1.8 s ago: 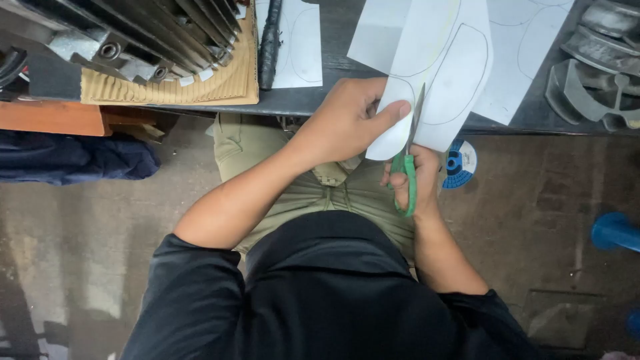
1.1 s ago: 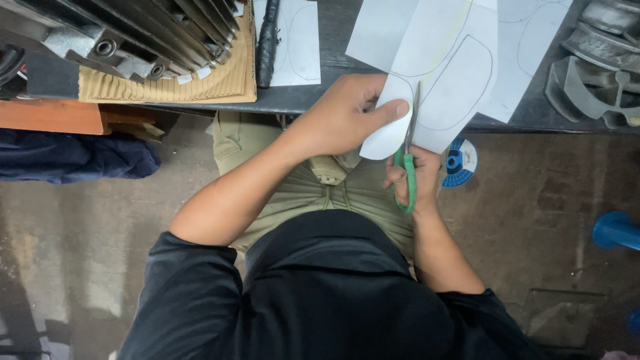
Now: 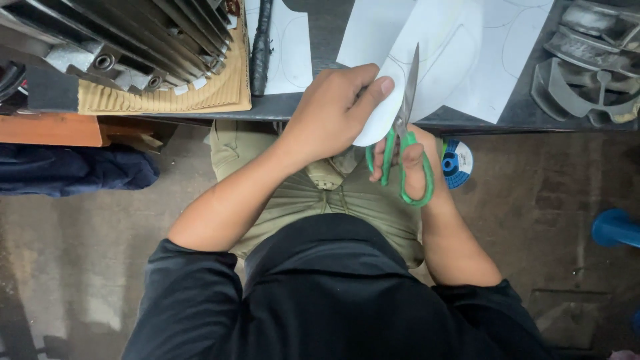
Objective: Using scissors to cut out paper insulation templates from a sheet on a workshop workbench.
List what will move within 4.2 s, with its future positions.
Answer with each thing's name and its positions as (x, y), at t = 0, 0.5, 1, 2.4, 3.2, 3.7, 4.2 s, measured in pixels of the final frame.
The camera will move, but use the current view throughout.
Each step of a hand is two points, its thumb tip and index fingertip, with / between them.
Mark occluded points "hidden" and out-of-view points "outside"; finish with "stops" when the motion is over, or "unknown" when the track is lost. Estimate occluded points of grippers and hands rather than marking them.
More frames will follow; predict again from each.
green-handled scissors: (402, 128) (399, 125) (401, 124) (398, 128) (400, 112) (457, 104) (465, 91)
small paper sheet with traced outlines: (438, 52) (446, 54) (452, 60) (455, 75) (446, 69) (421, 99) (421, 99)
rounded white paper cutout: hidden hidden hidden (362, 103) (364, 86) (341, 27) (367, 36)
left hand: (389, 80)/(354, 107) (388, 78)/(356, 103) (389, 81)/(350, 99) (386, 89)/(342, 88) (388, 71)/(343, 61) (353, 8)/(325, 7) (362, 23)/(394, 7)
right hand: (414, 151)/(376, 151) (402, 149)/(379, 148) (400, 149)/(383, 151) (402, 161)/(380, 149) (387, 132)/(389, 148) (431, 121)/(422, 132) (439, 101)/(433, 121)

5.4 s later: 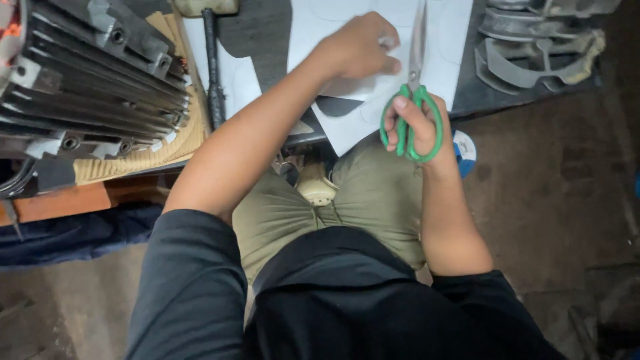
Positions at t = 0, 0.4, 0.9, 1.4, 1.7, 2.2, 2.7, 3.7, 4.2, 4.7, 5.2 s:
green-handled scissors: (413, 85) (369, 140) (347, 145) (355, 144) (356, 144) (358, 145) (358, 141) (360, 142) (363, 145) (359, 141) (355, 138)
small paper sheet with traced outlines: (372, 105) (307, 36) (330, 51) (335, 56) (341, 53) (350, 53) (367, 69) (370, 84) (366, 92) (365, 92) (369, 100)
rounded white paper cutout: hidden (291, 111) (288, 132) (298, 137) (299, 135) (295, 132) (295, 129) (285, 118) (282, 112) hidden hidden
left hand: (398, 61)/(387, 42) (292, 56)/(290, 58) (320, 102)/(318, 112) (332, 104)/(327, 113) (336, 103)/(330, 109) (332, 104)/(327, 107) (338, 115)/(331, 118) (331, 115)/(320, 120) (321, 113)/(321, 116) (315, 88)/(299, 119) (325, 100)/(296, 129)
right hand: (392, 99)/(386, 124) (366, 169)/(352, 163) (341, 181)/(337, 162) (344, 182)/(344, 160) (348, 181)/(347, 166) (347, 182)/(351, 171) (355, 186)/(351, 164) (358, 176)/(362, 165) (361, 179)/(364, 167) (356, 176)/(358, 167) (351, 168)/(350, 161)

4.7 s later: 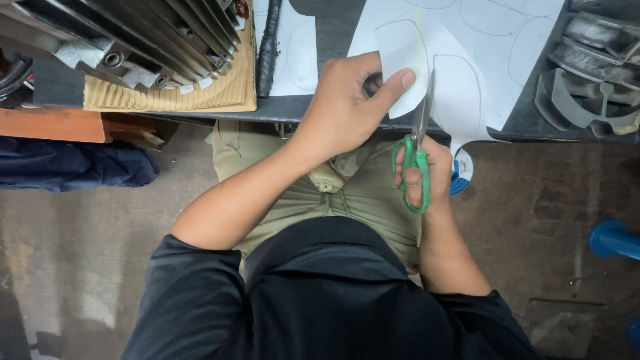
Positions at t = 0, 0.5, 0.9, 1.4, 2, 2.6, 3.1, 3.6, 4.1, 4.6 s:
green-handled scissors: (416, 140) (416, 136) (411, 140) (413, 133) (418, 125) (437, 106) stops
small paper sheet with traced outlines: (456, 92) (454, 101) (441, 102) (446, 100) (456, 91) (472, 65) (467, 61) (466, 73) (465, 79) (456, 81)
rounded white paper cutout: hidden hidden hidden hidden hidden (434, 61) (437, 51) (439, 58) (424, 57) (414, 57)
left hand: (409, 73)/(376, 101) (411, 89)/(367, 111) (408, 81)/(380, 107) (412, 89)/(403, 114) (424, 61)/(398, 88) (452, 43)/(408, 72) (458, 21)/(413, 51) (464, 29)/(411, 50) (456, 37)/(413, 56) (442, 42)/(421, 61)
right hand: (411, 175)/(399, 165) (413, 166)/(395, 157) (407, 168)/(393, 161) (409, 163)/(389, 147) (410, 155)/(394, 148) (427, 139)/(409, 125) (425, 134)/(407, 123) (431, 126)/(411, 116) (429, 130)/(413, 126) (428, 132)/(415, 130)

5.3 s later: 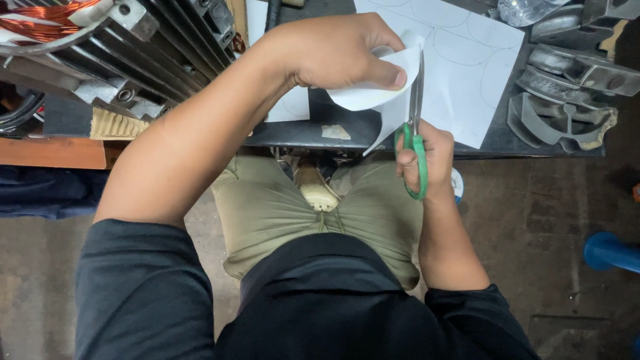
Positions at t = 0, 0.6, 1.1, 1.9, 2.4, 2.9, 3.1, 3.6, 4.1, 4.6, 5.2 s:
green-handled scissors: (414, 126) (405, 114) (441, 113) (358, 65) stops
small paper sheet with traced outlines: (396, 110) (385, 112) (512, 92) (521, 103) (521, 103) (521, 103) (521, 103) (521, 103) (511, 136) (458, 151) (458, 157)
rounded white paper cutout: hidden hidden hidden (349, 146) (358, 152) (466, 140) (491, 135) (421, 106) (593, 127) (493, 101) (492, 74)
rounded white paper cutout: (375, 85) (363, 69) (342, 90) (346, 125) (378, 138) (465, 136) (490, 131) (422, 104) (606, 125) (493, 101) (492, 74)
large paper sheet with traced outlines: (440, 55) (440, 55) (440, 55) (440, 55) (440, 55) (440, 55) (433, 55) (389, 38) (378, 48) stops
left hand: (403, 82)/(364, 63) (391, 71)/(384, 39) (352, 70)/(369, 51) (324, 90)/(361, 80) (355, 133)/(355, 96) (429, 129)/(429, 86) (408, 73)/(362, 6) (356, 84)/(352, 43) (475, 172)/(491, 131) (430, 148)/(448, 148) (430, 148)/(441, 153)
right hand: (405, 155)/(403, 158) (393, 135)/(396, 143) (416, 114)/(457, 136) (394, 133)/(401, 124) (383, 138)/(385, 143) (473, 153)/(476, 146) (495, 146)/(501, 122) (435, 115)/(428, 113) (591, 144)/(607, 132) (490, 120)/(480, 117) (477, 107)/(499, 83)

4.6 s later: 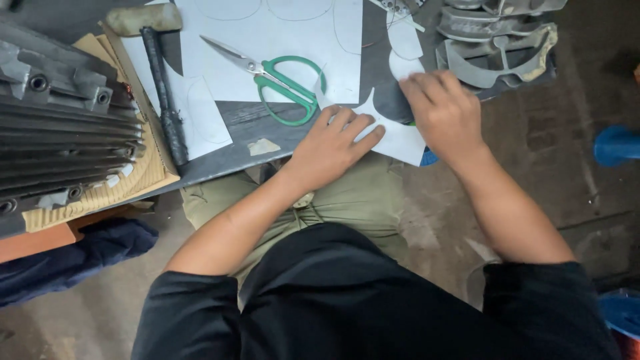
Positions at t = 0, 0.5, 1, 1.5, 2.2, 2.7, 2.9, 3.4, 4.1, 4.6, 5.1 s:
green-handled scissors: (262, 70) (262, 70) (262, 70) (262, 70) (262, 70) (262, 70) (261, 70) (293, 76) (314, 182) (304, 184) (303, 182)
small paper sheet with traced outlines: (382, 132) (383, 139) (331, 171) (319, 185) (267, 166) (241, 186) (231, 187) (211, 178) (268, 154) (258, 164) (253, 166)
rounded white paper cutout: (406, 66) (399, 35) (394, 44) stops
rounded white paper cutout: (406, 66) (399, 35) (394, 44) stops
left hand: (362, 132)/(379, 127) (361, 132)/(371, 135) (332, 170)/(335, 168) (300, 201)/(296, 136) (266, 177)/(278, 161) (254, 181)/(260, 166) (249, 184)/(254, 169) (220, 171)/(241, 158) (288, 162)/(275, 145) (278, 163)/(272, 153) (279, 165)/(268, 152)
right hand: (416, 82)/(405, 81) (402, 70)/(414, 39) (389, 168)/(389, 150) (333, 195)/(314, 187) (322, 156)/(320, 150) (305, 78)/(296, 60) (290, 61)/(301, 57) (300, 76)/(293, 42) (321, 223)/(313, 192) (316, 221)/(305, 191) (313, 220)/(305, 196)

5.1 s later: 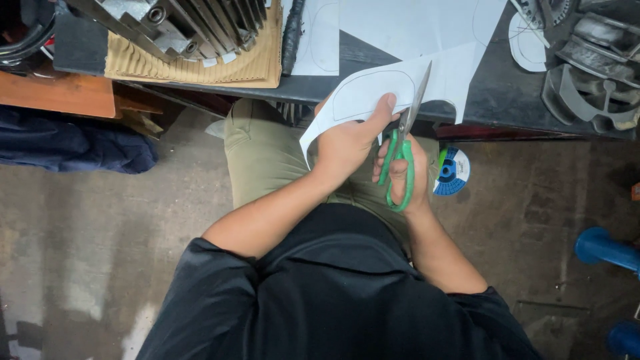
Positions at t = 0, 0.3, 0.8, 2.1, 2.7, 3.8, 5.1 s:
small paper sheet with traced outlines: (388, 90) (386, 91) (386, 87) (377, 85) (377, 76) (383, 89) (387, 93)
left hand: (402, 103)/(385, 92) (400, 93)/(380, 89) (411, 78)/(381, 90) (390, 97)/(342, 113) (393, 86)/(352, 104) (380, 114)/(368, 81) (389, 112)/(383, 104)
right hand: (399, 172)/(378, 155) (397, 170)/(383, 161) (392, 167)/(385, 166) (392, 164)/(386, 163) (392, 172)/(386, 168) (389, 167)/(378, 163) (389, 171)/(378, 165)

